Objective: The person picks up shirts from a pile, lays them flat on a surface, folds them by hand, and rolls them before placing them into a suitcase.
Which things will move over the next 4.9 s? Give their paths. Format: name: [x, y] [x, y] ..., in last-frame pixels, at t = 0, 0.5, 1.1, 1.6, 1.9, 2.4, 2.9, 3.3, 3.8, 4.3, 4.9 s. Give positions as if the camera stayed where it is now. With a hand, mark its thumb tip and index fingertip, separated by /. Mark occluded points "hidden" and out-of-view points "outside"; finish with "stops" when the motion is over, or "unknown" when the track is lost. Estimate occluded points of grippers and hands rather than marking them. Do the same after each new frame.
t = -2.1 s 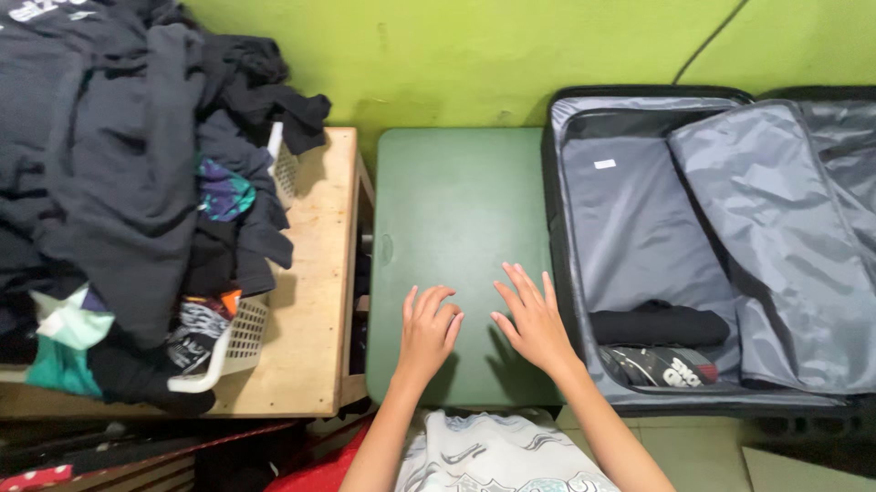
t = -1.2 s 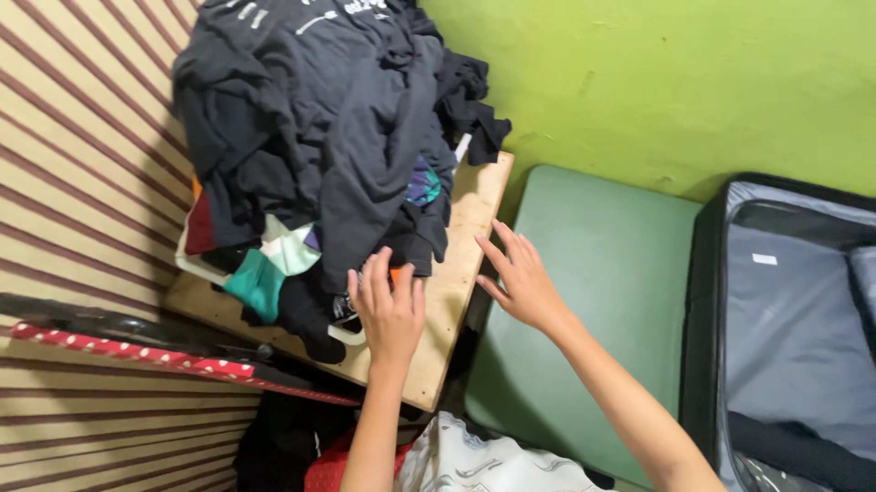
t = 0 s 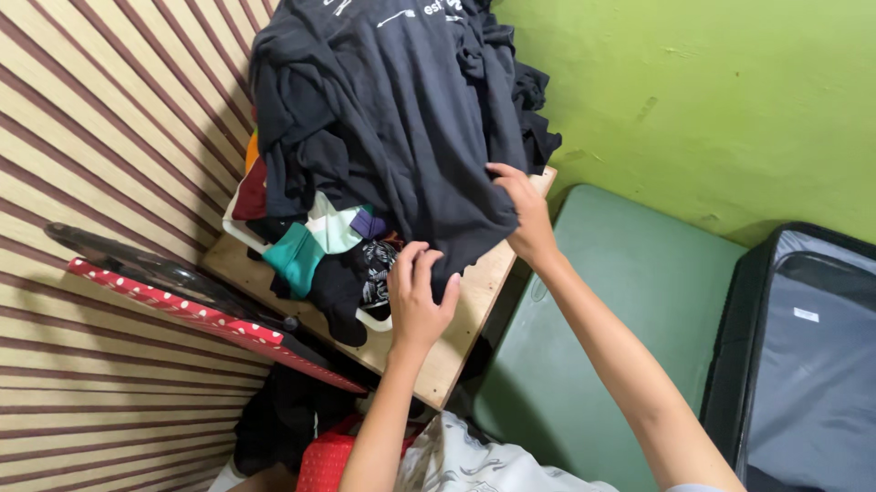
dark grey T-shirt with white Trademark print: [404, 107] [426, 122] [446, 151] [447, 156] [443, 175] [511, 256] [554, 332] [538, 339] [530, 344] [602, 266] [582, 312]
left hand: [455, 277]/[438, 254] [465, 255]/[429, 217] [468, 217]/[442, 182] [532, 210]/[473, 174] [497, 190]/[439, 180] [555, 217]/[511, 182] [584, 272]/[556, 243] [570, 329]/[548, 290] [560, 322]/[550, 293] [622, 242]/[604, 221] [543, 304]/[522, 291]
right hand: [487, 204]/[492, 186] [563, 247]/[570, 236] [649, 308]/[652, 313] [646, 378]/[658, 378] [679, 387]/[688, 392] [727, 415]/[725, 401] [701, 418]/[686, 394] [601, 430]/[599, 384] [603, 406]/[598, 383] [707, 324]/[720, 312] [686, 396]/[695, 390]

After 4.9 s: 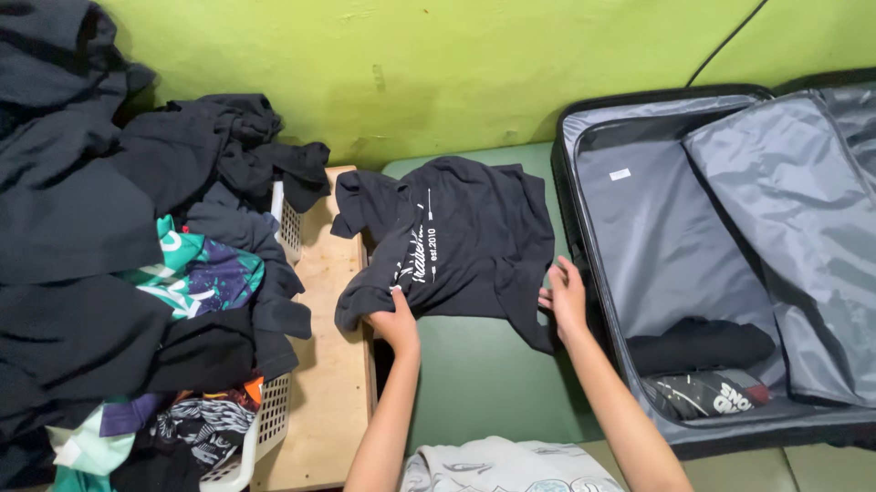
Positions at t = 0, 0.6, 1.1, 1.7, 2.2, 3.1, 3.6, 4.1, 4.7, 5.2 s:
dark grey T-shirt with white Trademark print: [452, 246] [447, 264] [451, 280] [450, 278] [447, 282] [450, 269] [450, 264] [447, 258] [446, 264] [451, 275]
left hand: [395, 286]/[371, 288] [378, 347]/[366, 343] [366, 374]/[354, 371] [361, 392]/[356, 380] [356, 385]/[353, 376] [355, 341]/[343, 329] [388, 290]/[380, 267] [346, 304]/[324, 303] [325, 287]/[324, 280] [303, 308]/[305, 289]
right hand: [550, 273]/[557, 257] [556, 319]/[567, 308] [526, 379]/[551, 336] [526, 381]/[524, 375] [539, 382]/[550, 379] [569, 359]/[560, 347] [546, 299]/[561, 308] [476, 331]/[483, 309] [468, 343]/[458, 335] [493, 357]/[486, 353]

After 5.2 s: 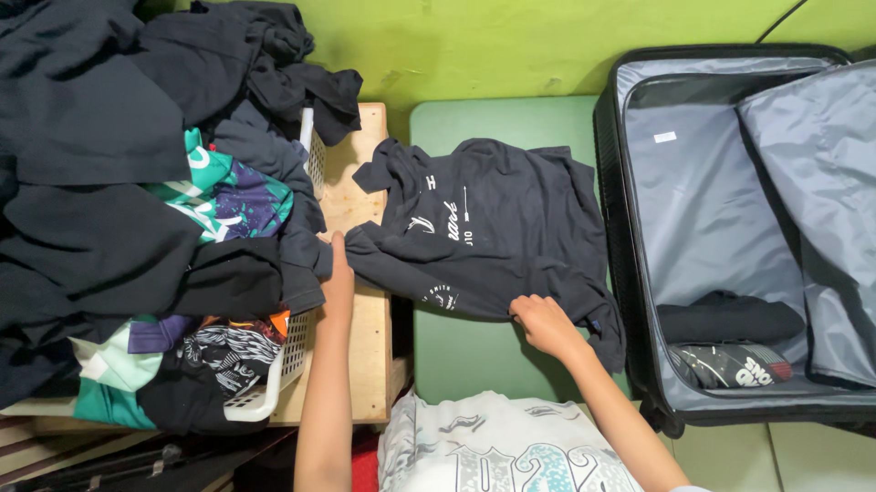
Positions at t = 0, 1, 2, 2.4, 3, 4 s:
dark grey T-shirt with white Trademark print: [490, 235] [486, 236] [479, 227] [475, 227] [470, 231] [481, 239]
left hand: [333, 254]/[337, 234] [350, 267]/[329, 278] [338, 288]/[333, 298] [334, 271]/[322, 269] [330, 283]/[314, 282] [428, 321]/[438, 289]
right hand: [523, 321]/[517, 317] [453, 258]/[463, 229] [436, 231]/[439, 209] [399, 239]/[407, 223] [399, 199]/[398, 180] [540, 285]/[540, 261]

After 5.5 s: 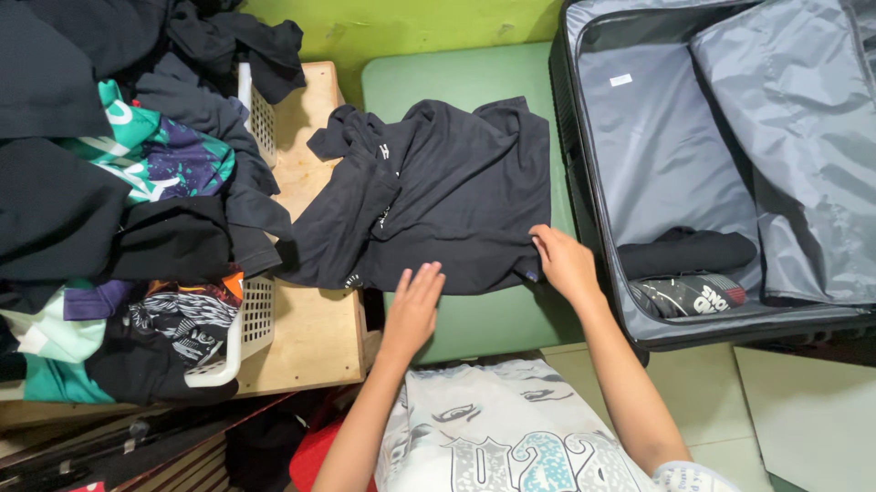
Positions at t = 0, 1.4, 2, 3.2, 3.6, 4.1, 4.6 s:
left hand: [428, 303]/[439, 274] [457, 283]/[457, 279] [435, 268]/[434, 267] [430, 287]/[428, 284] [442, 308]/[439, 302] [437, 300]/[434, 282] [436, 246]/[438, 231]
right hand: [537, 240]/[537, 232] [557, 263]/[564, 254] [560, 238]/[563, 228] [565, 244]/[560, 252] [550, 282]/[562, 280] [573, 284]/[569, 260] [561, 292]/[557, 259]

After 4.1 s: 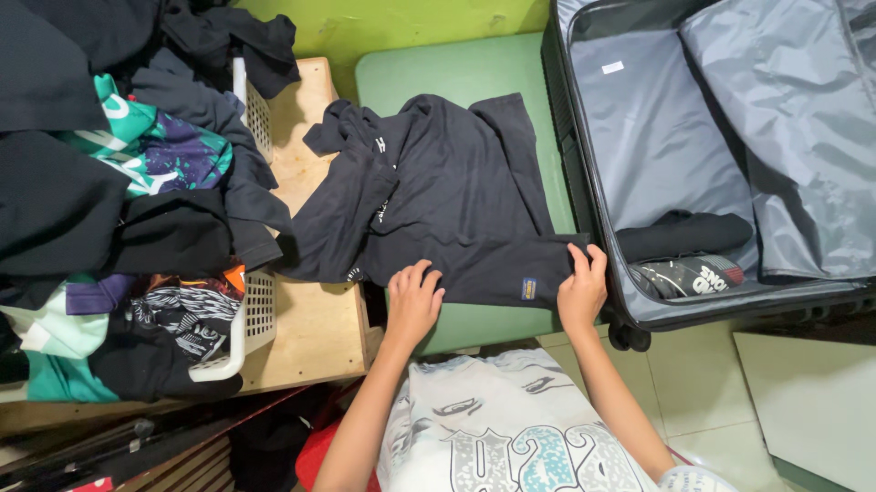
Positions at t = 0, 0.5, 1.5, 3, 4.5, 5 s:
left hand: [442, 293]/[438, 275] [438, 239]/[439, 224] [425, 239]/[411, 210] [352, 129]/[330, 125] [324, 129]/[314, 126] [328, 105]/[334, 85]
right hand: [576, 270]/[572, 247] [565, 279]/[559, 247] [492, 256]/[496, 225] [470, 129]/[451, 99] [408, 112]/[407, 98] [388, 140]/[381, 118]

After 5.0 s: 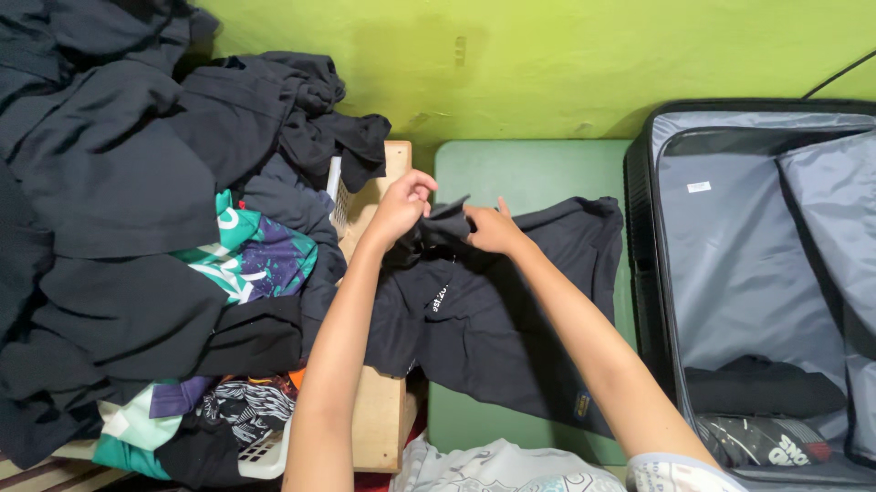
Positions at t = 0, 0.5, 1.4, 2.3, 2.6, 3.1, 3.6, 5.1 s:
left hand: [422, 203]/[432, 187] [410, 197]/[417, 189] [416, 298]/[400, 294] [378, 327]/[380, 319] [392, 364]/[387, 354] [406, 340]/[391, 326] [414, 255]/[383, 241] [476, 270]/[470, 252]
right hand: [469, 236]/[465, 213] [492, 210]/[488, 196] [457, 295]/[449, 255] [477, 311]/[461, 299] [475, 320]/[459, 309] [475, 330]/[473, 319] [558, 254]/[555, 238] [595, 240]/[595, 207]

